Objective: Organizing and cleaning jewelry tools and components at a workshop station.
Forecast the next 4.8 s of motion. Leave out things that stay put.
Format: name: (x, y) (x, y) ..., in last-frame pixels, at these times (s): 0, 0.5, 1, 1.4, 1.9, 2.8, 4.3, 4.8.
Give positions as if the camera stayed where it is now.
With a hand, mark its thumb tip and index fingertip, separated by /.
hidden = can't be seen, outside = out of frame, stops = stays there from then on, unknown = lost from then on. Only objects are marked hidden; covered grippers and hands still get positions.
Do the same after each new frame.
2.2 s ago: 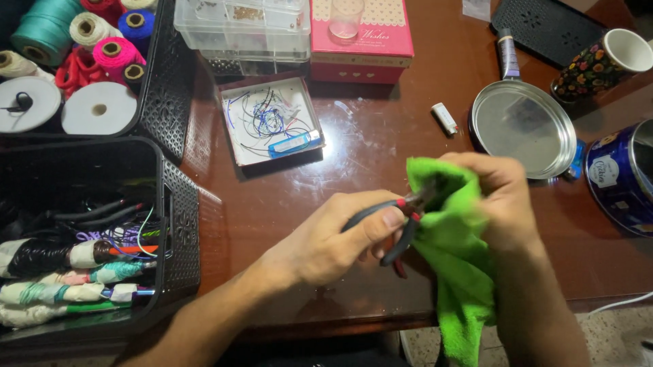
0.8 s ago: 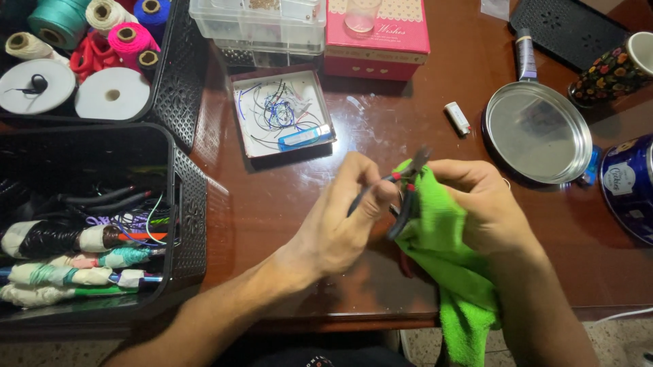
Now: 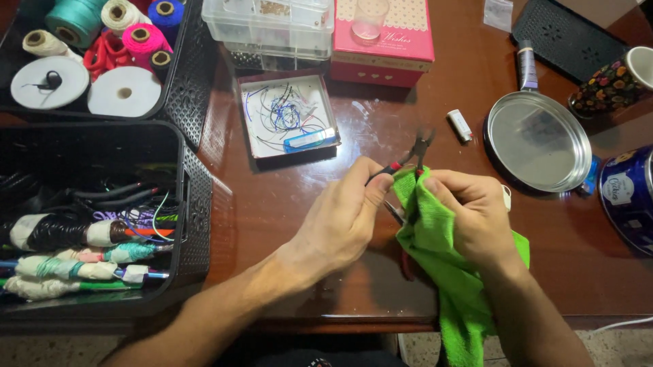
black-handled cutting pliers: (410, 166) (408, 164) (424, 178) (420, 173) (414, 175) (407, 167) (469, 182) (467, 184)
green microfiber cloth: (454, 260) (455, 264) (446, 265) (449, 265) (451, 263) (452, 259) (466, 273) (459, 275)
left hand: (386, 177)/(385, 186) (379, 169)/(373, 176) (398, 190)/(392, 171) (401, 196)/(399, 168) (399, 200)/(401, 189) (360, 162)/(367, 154) (441, 282)/(431, 242) (440, 262)/(422, 225)
right hand: (430, 183)/(412, 189) (405, 206)/(397, 203) (430, 184)/(414, 196) (434, 185)/(412, 192) (443, 180)/(420, 199) (441, 206)/(426, 165) (558, 159)/(441, 183) (557, 163)/(433, 164)

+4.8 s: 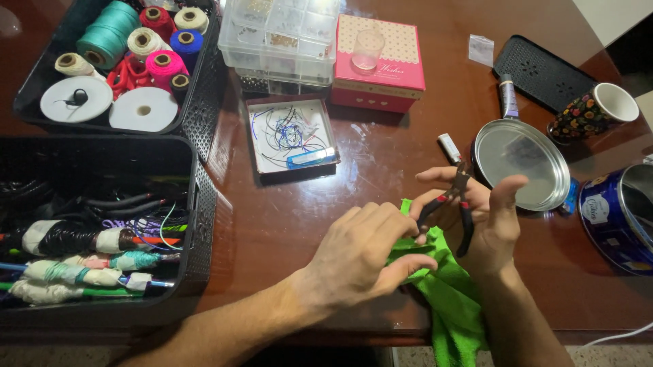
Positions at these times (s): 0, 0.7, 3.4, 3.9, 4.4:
black-handled cutting pliers: (453, 199) (436, 204) hidden hidden hidden
red-handled needle-nose pliers: (405, 244) (405, 244) (405, 244) (420, 232) (421, 243)
green microfiber cloth: (447, 282) (447, 294) hidden hidden (583, 317)
left hand: (430, 271)/(413, 236) (439, 282)/(416, 188) (351, 353)/(370, 339) (413, 260)/(410, 246) (393, 245)/(415, 225)
right hand: (530, 179)/(422, 181) (499, 196)/(413, 167) unknown

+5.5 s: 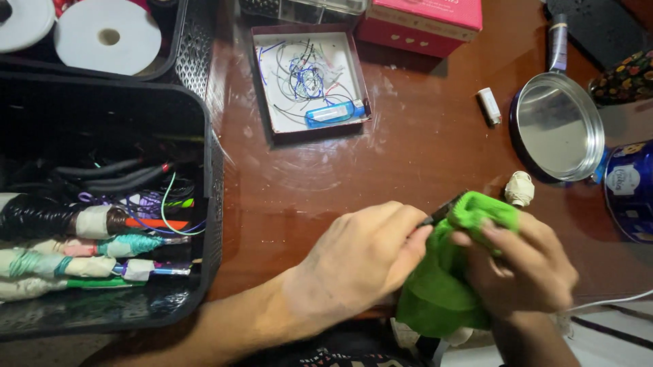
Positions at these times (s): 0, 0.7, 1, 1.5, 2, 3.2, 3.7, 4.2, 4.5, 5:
red-handled needle-nose pliers: (433, 219) (435, 225) (443, 224) (445, 242) (451, 250) (460, 259) (434, 254) (434, 251) stops
green microfiber cloth: (449, 267) (449, 284) (485, 270) (461, 290) (512, 188) (480, 189) (456, 197) (434, 198) (437, 195) (454, 212)
left hand: (425, 236)/(420, 225) (427, 245)/(416, 241) (426, 250)/(419, 245) (436, 260)/(429, 255) (440, 256)/(442, 270) (440, 258)/(437, 270) (426, 265)/(417, 266) (413, 259)/(403, 258) (418, 264)/(407, 260) (432, 283)/(420, 223)
right hand: (457, 226)/(489, 215) (443, 234)/(448, 199) (506, 212)/(502, 185) (454, 243)/(465, 217) (545, 181)/(573, 173) (509, 170)/(513, 151) (496, 207)/(471, 176) (449, 253)/(427, 224) (449, 264)/(432, 234) (469, 250)/(459, 222)

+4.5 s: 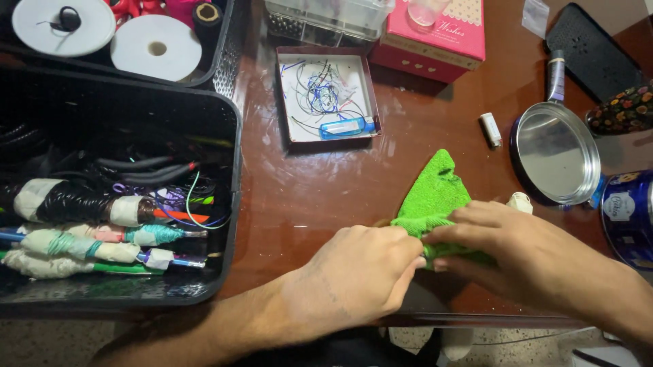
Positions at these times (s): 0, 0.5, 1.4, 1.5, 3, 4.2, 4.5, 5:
red-handled needle-nose pliers: (432, 251) (432, 249) (444, 273) (446, 276) (435, 260) (454, 256) stops
green microfiber cloth: (437, 207) (453, 223) (454, 235) (452, 235) (465, 238) (488, 226) stops
left hand: (418, 267)/(408, 264) (430, 286)/(421, 228) (428, 276)/(427, 262) (433, 281)/(430, 263) (413, 280)/(420, 242) (421, 259)/(431, 236) (421, 258)/(432, 235) (424, 259)/(436, 232)
right hand: (446, 272)/(432, 243) (465, 258)/(456, 233) (479, 289)/(465, 265) (478, 293)/(465, 266) (483, 276)/(463, 246) (480, 271)/(465, 264) (479, 263)/(458, 260) (495, 270)/(467, 261)

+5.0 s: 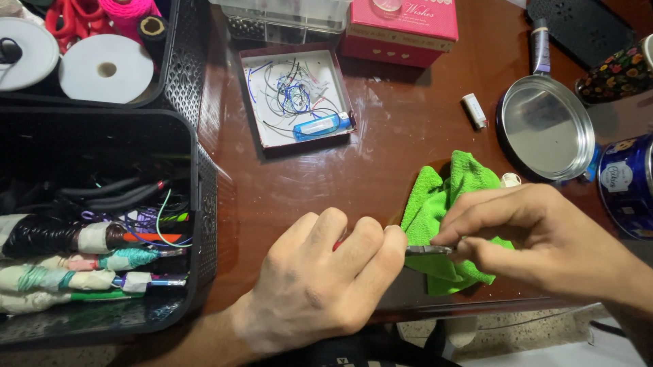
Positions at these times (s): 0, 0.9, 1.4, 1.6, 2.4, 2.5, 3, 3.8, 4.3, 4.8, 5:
red-handled needle-nose pliers: (414, 250) (404, 263) (419, 260) (421, 260) (420, 261) (420, 261) (420, 265) (428, 275) (410, 244) (410, 253) (407, 249)
left hand: (384, 255)/(391, 228) (383, 287)/(399, 242) (389, 270)/(399, 239) (390, 266)/(400, 238) (391, 263)/(399, 238) (389, 263)/(399, 238) (391, 263)/(402, 246) (397, 267)/(412, 254) (377, 249)/(391, 217) (384, 260)/(393, 221) (409, 276)/(373, 245)
right hand: (468, 256)/(440, 248) (459, 294)/(463, 271) (465, 278)/(457, 255) (462, 267)/(458, 258) (476, 265)/(467, 250) (467, 271)/(460, 259) (444, 248)/(455, 254) (462, 292)/(465, 275) (492, 252)/(489, 245) (467, 240)/(472, 242) (494, 208)/(473, 216)

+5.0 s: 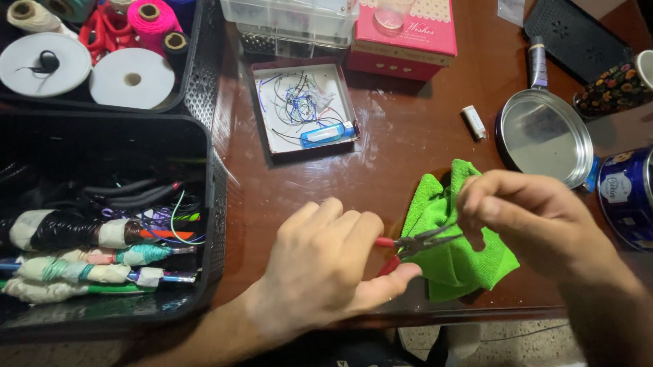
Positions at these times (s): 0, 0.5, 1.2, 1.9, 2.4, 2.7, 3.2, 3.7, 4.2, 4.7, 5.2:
red-handled needle-nose pliers: (406, 246) (423, 249) (416, 239) (415, 241) (417, 255) (417, 248) (417, 240) (420, 259) (423, 289) (395, 219) (375, 199)
green microfiber cloth: (455, 232) (455, 232) (455, 232) (455, 232) (455, 232) (455, 232) (455, 232) (455, 232) (455, 232) (452, 234) (434, 239)
left hand: (409, 272)/(374, 242) (414, 273)/(390, 246) (399, 252)/(375, 236) (397, 257)/(377, 239) (408, 274)/(382, 250) (404, 268)/(381, 246) (401, 260)/(378, 243) (412, 280)/(386, 249) (412, 316)/(388, 291) (393, 241)/(367, 229) (366, 216)/(339, 201)
right hand: (490, 209)/(470, 218) (496, 217)/(479, 215) (445, 236)/(447, 209) (443, 237)/(445, 220) (455, 239)/(451, 227) (444, 240)/(447, 222) (440, 230)/(440, 214) (470, 232)/(468, 234) (500, 166)/(522, 171) (457, 167)/(458, 157) (426, 194)/(403, 173)

